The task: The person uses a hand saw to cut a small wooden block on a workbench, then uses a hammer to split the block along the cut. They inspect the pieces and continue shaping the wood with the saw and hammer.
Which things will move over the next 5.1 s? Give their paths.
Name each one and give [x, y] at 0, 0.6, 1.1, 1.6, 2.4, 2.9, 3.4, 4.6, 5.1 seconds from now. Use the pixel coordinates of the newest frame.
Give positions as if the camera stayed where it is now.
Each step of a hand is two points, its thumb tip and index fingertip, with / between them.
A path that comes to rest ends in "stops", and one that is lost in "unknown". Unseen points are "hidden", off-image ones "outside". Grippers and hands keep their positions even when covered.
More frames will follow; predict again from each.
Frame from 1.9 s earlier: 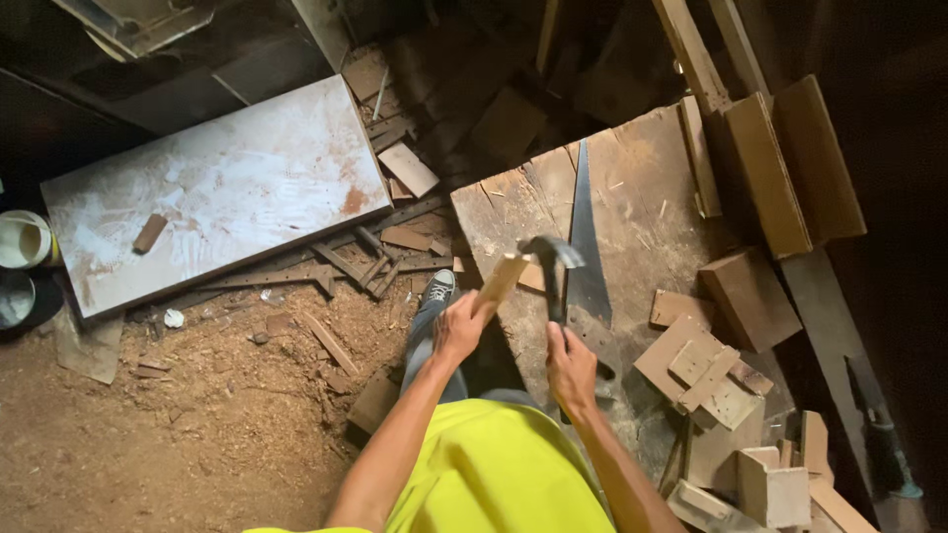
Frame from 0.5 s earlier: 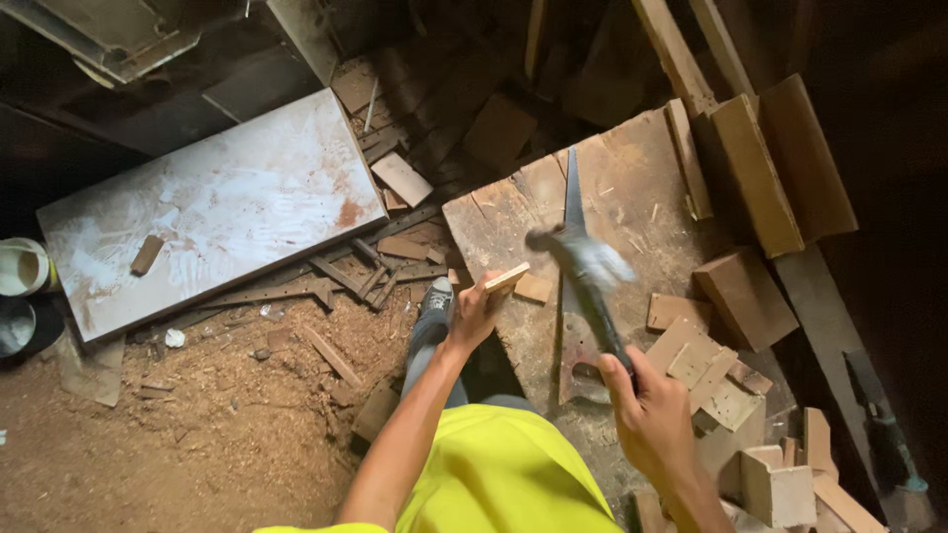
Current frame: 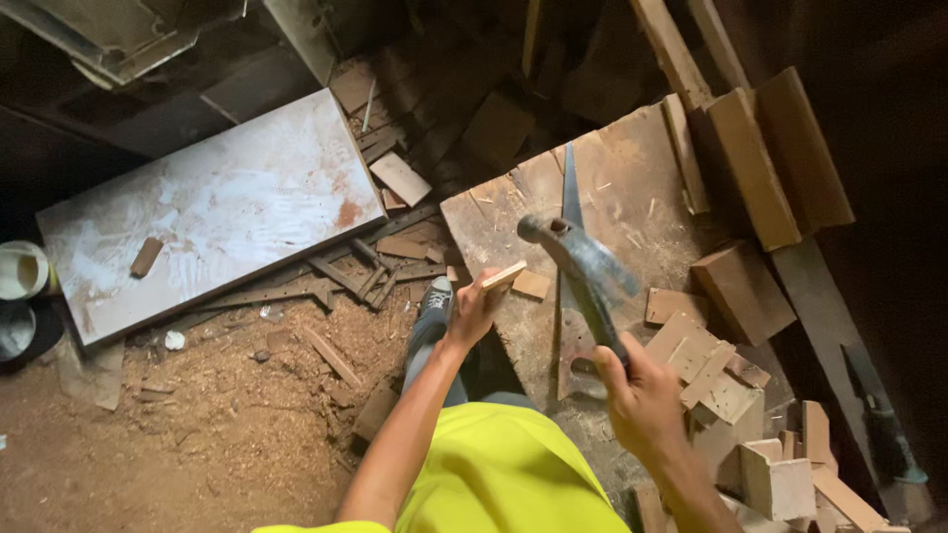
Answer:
claw hammer with black handle: [590, 296] [575, 300] [532, 304] [535, 302] [558, 310] [526, 319] [515, 317] [535, 317] [540, 290]
short light wooden plank: [498, 284] [487, 295] [486, 303] [491, 296] [469, 338] [470, 340] [469, 345] [476, 336] [483, 328]
left hand: [505, 285]/[503, 271] [483, 311]/[477, 296] [482, 314]/[483, 284] [486, 317]/[484, 287] [483, 317]/[479, 313] [479, 323]/[475, 331] [478, 325]/[477, 331] [487, 309]/[481, 313] [495, 309]/[491, 313]
right hand: [596, 345]/[598, 360] [589, 347]/[587, 356] [541, 331]/[553, 348] [546, 337]/[556, 355] [562, 341]/[563, 362] [536, 347]/[546, 364] [525, 346]/[535, 361] [539, 340]/[539, 351] [542, 319]/[548, 335]

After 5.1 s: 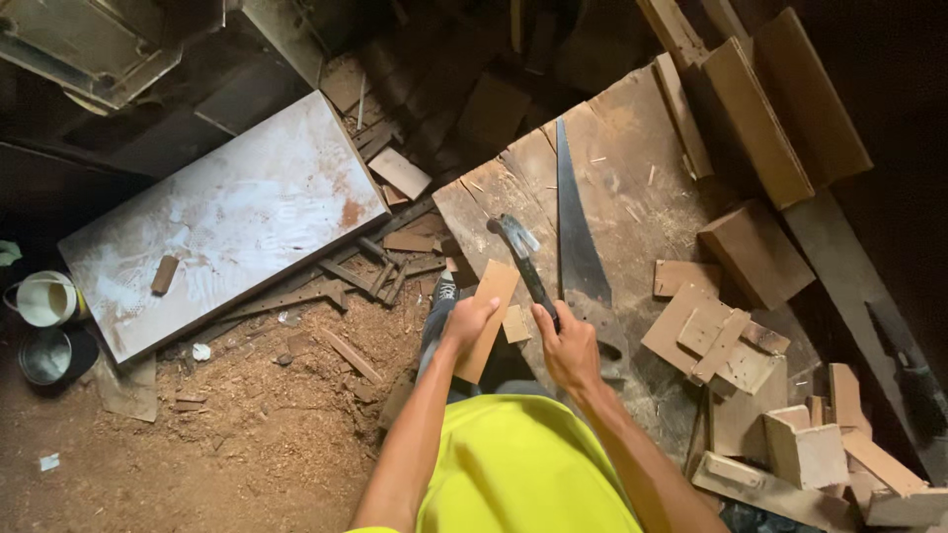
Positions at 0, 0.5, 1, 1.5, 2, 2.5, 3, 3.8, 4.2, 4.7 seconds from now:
claw hammer with black handle: [533, 278] [522, 284] [515, 296] [501, 301] [575, 288] [566, 297] [570, 300] [547, 291] [537, 292] [516, 316]
short light wooden plank: [486, 321] [488, 322] [483, 325] [485, 328] [496, 256] [506, 284] [502, 286] [479, 303] [484, 318] [487, 326]
left hand: [495, 301]/[493, 304] [496, 303]/[489, 309] [492, 302]/[485, 306] [493, 302]/[480, 311] [488, 270]/[493, 251] [504, 301]/[501, 287] [501, 303]/[503, 284] [485, 290]/[478, 281] [487, 300]/[481, 300] [492, 296]/[491, 303]
right hand: [537, 309]/[547, 323] [527, 313]/[539, 321] [521, 315]/[537, 325] [509, 316]/[527, 327] [572, 325]/[563, 330] [571, 328]/[579, 337] [576, 330]/[580, 352] [554, 322]/[561, 338] [546, 324]/[552, 339] [531, 342]/[544, 345]

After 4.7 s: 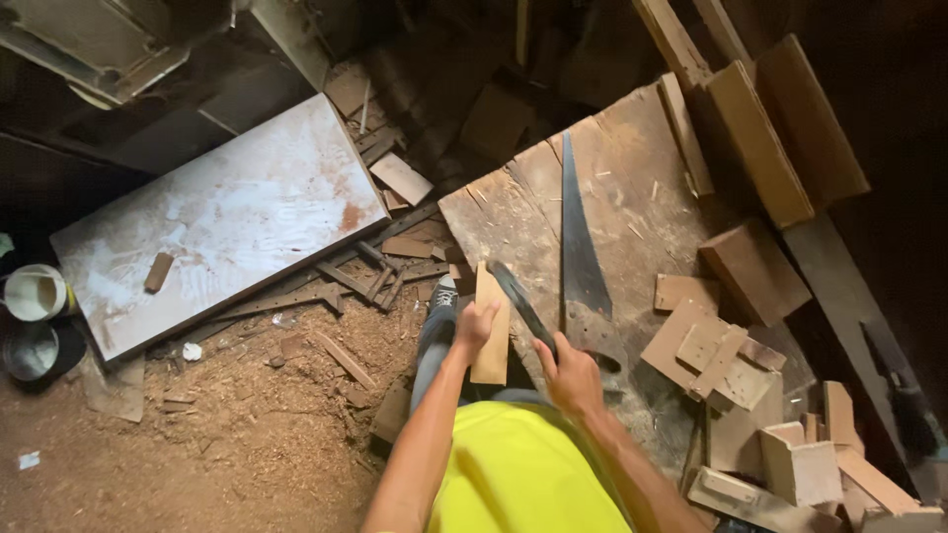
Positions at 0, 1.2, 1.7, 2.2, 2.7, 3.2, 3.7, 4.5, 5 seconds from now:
claw hammer with black handle: [526, 311] [637, 305] [653, 310] stops
short light wooden plank: [492, 323] [524, 314] [540, 310] [498, 326] stops
hand saw: [581, 266] [581, 266] [581, 266] [594, 273] [587, 363] [593, 377] [582, 361] [580, 360] [555, 304]
left hand: [499, 293]/[496, 300] [550, 307]/[517, 295] [551, 292]/[556, 304] [504, 316]/[504, 323] [494, 327]/[472, 328] [498, 323]/[473, 330] [497, 324]/[471, 331] [492, 321]/[475, 336] [493, 318]/[476, 332]
right hand: [537, 339]/[549, 343] [625, 323]/[626, 347] [585, 375]/[585, 357] [589, 350]/[585, 341] [605, 391]/[610, 400] [625, 413]/[631, 424] [609, 393]/[622, 405] [634, 401]/[627, 349] [610, 336]/[604, 297]

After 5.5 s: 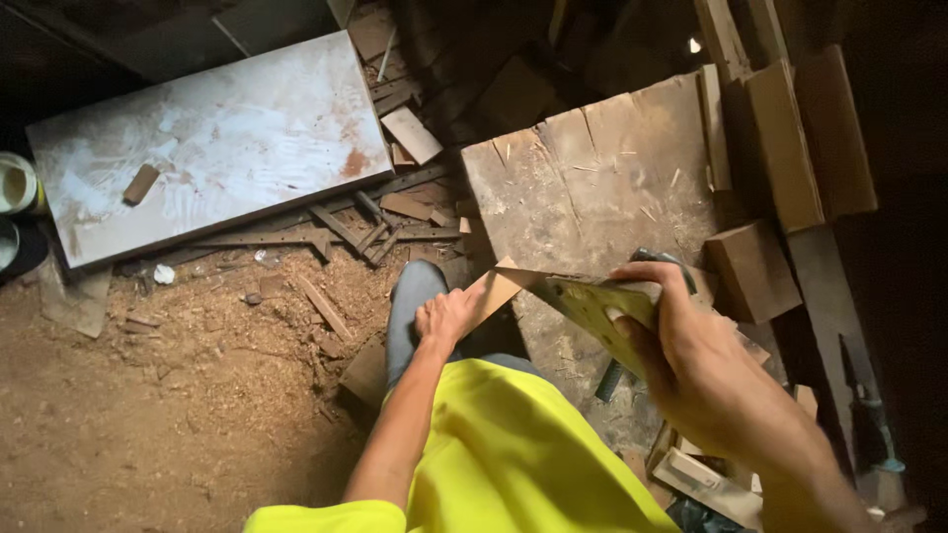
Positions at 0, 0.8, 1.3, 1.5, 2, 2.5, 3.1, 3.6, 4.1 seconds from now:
hand saw: [585, 299] [561, 297] [586, 303] [584, 304] [596, 325] [553, 284] [540, 291] stops
right hand: [632, 339]/[630, 286] [582, 319]/[588, 271] [622, 350]/[622, 297] [611, 333]/[615, 283] [645, 370]/[647, 309] [599, 312]/[606, 274] [571, 317]/[577, 269] [565, 322]/[575, 283] [563, 314]/[573, 276]

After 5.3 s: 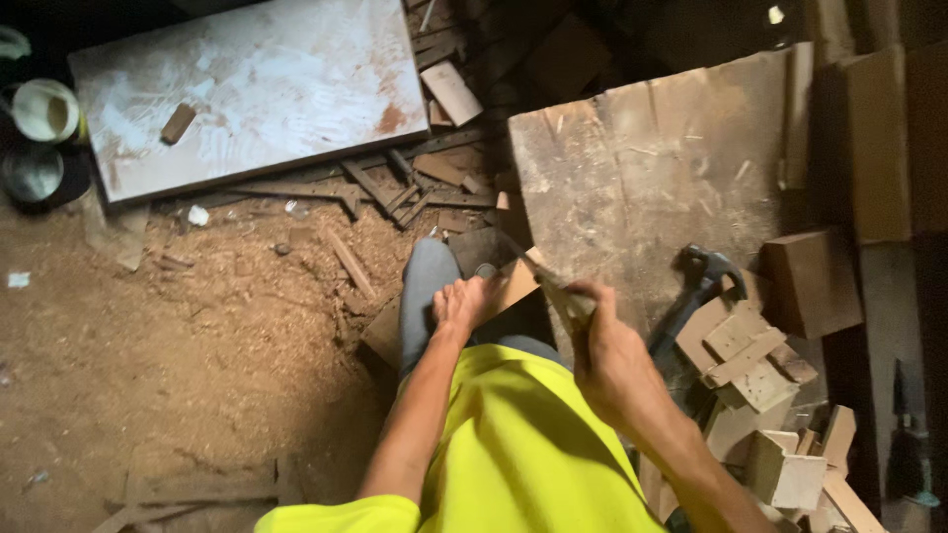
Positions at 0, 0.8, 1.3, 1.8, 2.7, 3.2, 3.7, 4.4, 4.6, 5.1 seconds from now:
hand saw: [551, 287] [554, 289] [582, 295] [586, 283] [525, 260] [535, 268] [534, 270] [534, 274] [526, 261] [526, 272]
left hand: [494, 284]/[477, 291] [497, 280]/[479, 294] [495, 280]/[476, 294] [497, 277]/[476, 284] [489, 279]/[472, 289] [482, 275]/[467, 286] [476, 282]/[469, 285] [495, 280]/[475, 291] [491, 279]/[471, 286] [474, 284]/[466, 285]
right hand: [578, 328]/[582, 284] [582, 322]/[590, 282] [623, 335]/[636, 277] [606, 305]/[623, 262] [553, 284]/[552, 286] [549, 286]/[558, 297] [548, 285]/[555, 293] [564, 322]/[565, 300] [547, 296]/[548, 288] [553, 304]/[535, 271]

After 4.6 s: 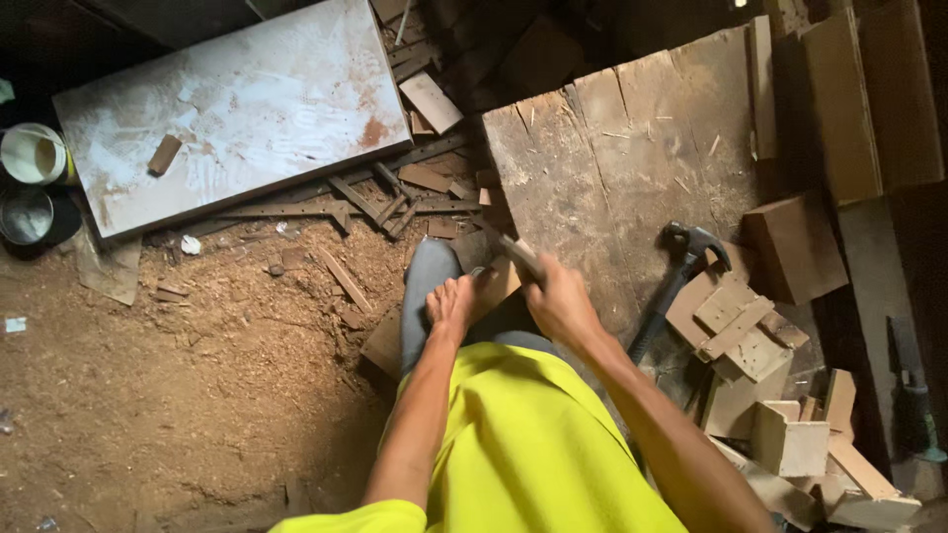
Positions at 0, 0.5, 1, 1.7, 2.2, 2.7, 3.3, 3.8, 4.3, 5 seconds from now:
hand saw: [514, 253] [514, 265] [519, 260] [537, 289] [517, 273] [541, 283] [511, 261] [514, 258] [519, 255] [521, 250]
left hand: [483, 274]/[464, 284] [467, 281]/[460, 283] [471, 273]/[455, 285] [510, 307]/[478, 280] stops
right hand: [537, 287]/[539, 278] [543, 294]/[523, 262] [558, 309]/[550, 285] [566, 336]/[560, 313] [533, 309]/[529, 283] [570, 328]/[565, 299] [519, 273]/[517, 249] [541, 285]/[542, 252] [534, 270]/[547, 247] [534, 253]/[554, 229]

